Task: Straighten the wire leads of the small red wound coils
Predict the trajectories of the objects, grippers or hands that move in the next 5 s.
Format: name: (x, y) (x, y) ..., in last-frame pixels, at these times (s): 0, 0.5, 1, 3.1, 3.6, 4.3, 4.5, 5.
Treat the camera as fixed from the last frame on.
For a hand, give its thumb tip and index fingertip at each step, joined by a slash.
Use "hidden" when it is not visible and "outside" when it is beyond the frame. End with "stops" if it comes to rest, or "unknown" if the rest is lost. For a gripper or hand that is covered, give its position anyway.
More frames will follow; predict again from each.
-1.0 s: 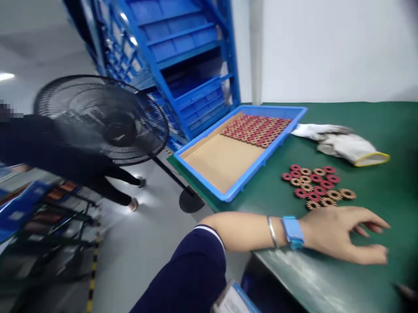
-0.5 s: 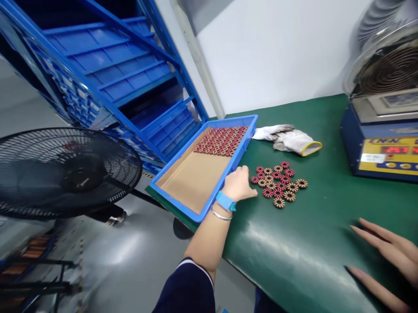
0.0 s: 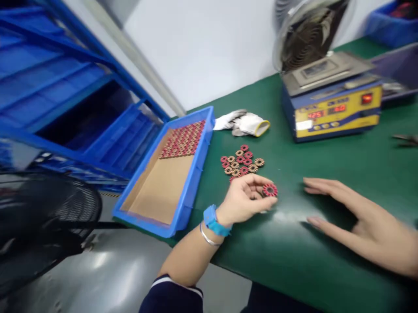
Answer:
small red wound coil: (270, 190) (298, 217) (300, 219) (310, 209) (316, 208) (315, 208) (315, 208) (310, 207)
left hand: (278, 200)/(269, 184) (309, 235)/(298, 214) (316, 237)/(297, 215) (344, 230)/(321, 209) (332, 222)/(313, 205) (335, 226)/(312, 205) (334, 224)/(312, 205) (330, 221)/(305, 202)
right hand: (310, 214)/(302, 186) (308, 222)/(300, 222) (314, 212)/(314, 214) (341, 190)/(341, 200) (322, 209)/(321, 214) (322, 211)/(321, 212) (320, 209)/(320, 213) (328, 217)/(323, 219)

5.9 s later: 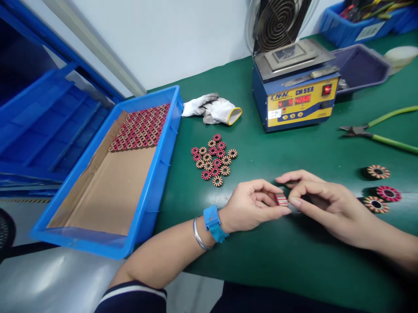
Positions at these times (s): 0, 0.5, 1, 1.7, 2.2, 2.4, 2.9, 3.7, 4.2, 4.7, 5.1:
left hand: (301, 222)/(282, 197) (302, 222)/(282, 197) (298, 221)/(281, 195) (294, 204)/(287, 193) (299, 220)/(281, 199) (298, 218)/(278, 195) (290, 210)/(279, 190) (297, 217)/(277, 194) (289, 211)/(283, 199) (290, 208)/(281, 199) (288, 205)/(278, 194)
right hand: (290, 200)/(291, 208) (291, 201)/(294, 209) (297, 197)/(309, 210) (292, 206)/(288, 207) (304, 199)/(319, 211) (295, 204)/(293, 199) (288, 201)/(288, 205) (289, 201)/(287, 205) (288, 198)/(285, 200) (288, 202)/(292, 205) (288, 200)/(286, 197)

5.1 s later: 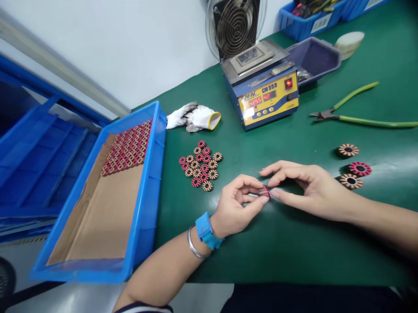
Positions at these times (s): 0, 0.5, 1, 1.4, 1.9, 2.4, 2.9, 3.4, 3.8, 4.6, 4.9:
small red wound coil: (265, 192) (258, 186) (260, 187) (259, 189) (262, 192) (261, 190) (261, 192) (261, 201) (258, 202) (251, 201) (249, 200)
left hand: (271, 198)/(261, 189) (269, 196)/(257, 183) (270, 198)/(258, 184) (269, 199)/(256, 188) (274, 204)/(260, 191) (274, 202)/(257, 186) (272, 200)/(259, 190) (274, 213)/(272, 198) (283, 209)/(269, 209) (275, 205)/(266, 207) (272, 200)/(262, 202)
right hand: (270, 194)/(270, 191) (274, 206)/(275, 210) (268, 188)/(269, 193) (273, 193)/(268, 185) (271, 188)/(274, 196) (279, 189)/(269, 191) (282, 192)/(268, 190) (282, 206)/(275, 209) (282, 206)/(272, 205) (276, 198)/(277, 206) (270, 194)/(273, 203)

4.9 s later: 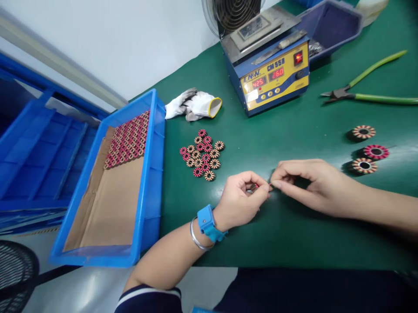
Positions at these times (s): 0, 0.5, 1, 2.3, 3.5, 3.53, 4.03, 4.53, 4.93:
left hand: (277, 187)/(267, 190) (270, 177)/(262, 182) (270, 177)/(261, 183) (272, 177)/(262, 185) (281, 187)/(267, 192) (281, 187)/(267, 191) (281, 187)/(268, 191) (281, 185)/(267, 190) (280, 184)/(265, 191)
right hand: (275, 181)/(278, 191) (272, 183)/(254, 179) (275, 185)/(258, 178) (278, 185)/(260, 181) (275, 186)/(279, 195) (276, 186)/(280, 196) (274, 186)/(274, 193) (277, 187)/(279, 195) (281, 186)/(269, 187)

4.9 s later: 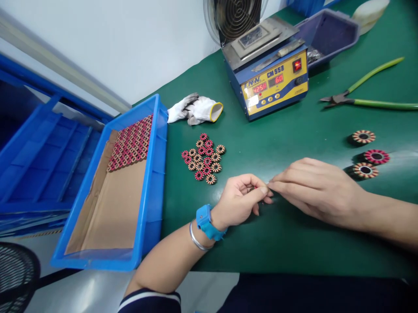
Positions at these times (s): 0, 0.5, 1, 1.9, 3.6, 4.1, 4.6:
left hand: (280, 188)/(266, 195) (274, 200)/(271, 206) (284, 198)/(271, 203) (274, 205)/(273, 213) unknown
right hand: (282, 190)/(269, 191) (274, 192)/(284, 202) unknown

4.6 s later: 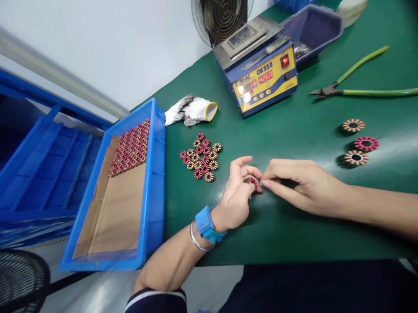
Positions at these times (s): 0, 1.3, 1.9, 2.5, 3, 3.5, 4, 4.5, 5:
small red wound coil: (250, 181) (257, 172) (260, 177) (332, 157) stops
small red wound coil: (198, 174) (198, 174) (198, 174) (198, 174) (198, 174) (236, 186) (263, 194) (263, 193) (262, 190)
left hand: (259, 185)/(252, 162) (266, 176)/(234, 146) (269, 182)/(243, 149) (279, 191)/(263, 153) (196, 185)/(187, 178) (240, 201)/(230, 183) (270, 208)/(260, 192) (272, 202)/(260, 189) (270, 202)/(259, 188)
right hand: (264, 183)/(268, 191) (270, 170)/(277, 180) (273, 174)/(279, 168) (276, 185)/(270, 159) unknown

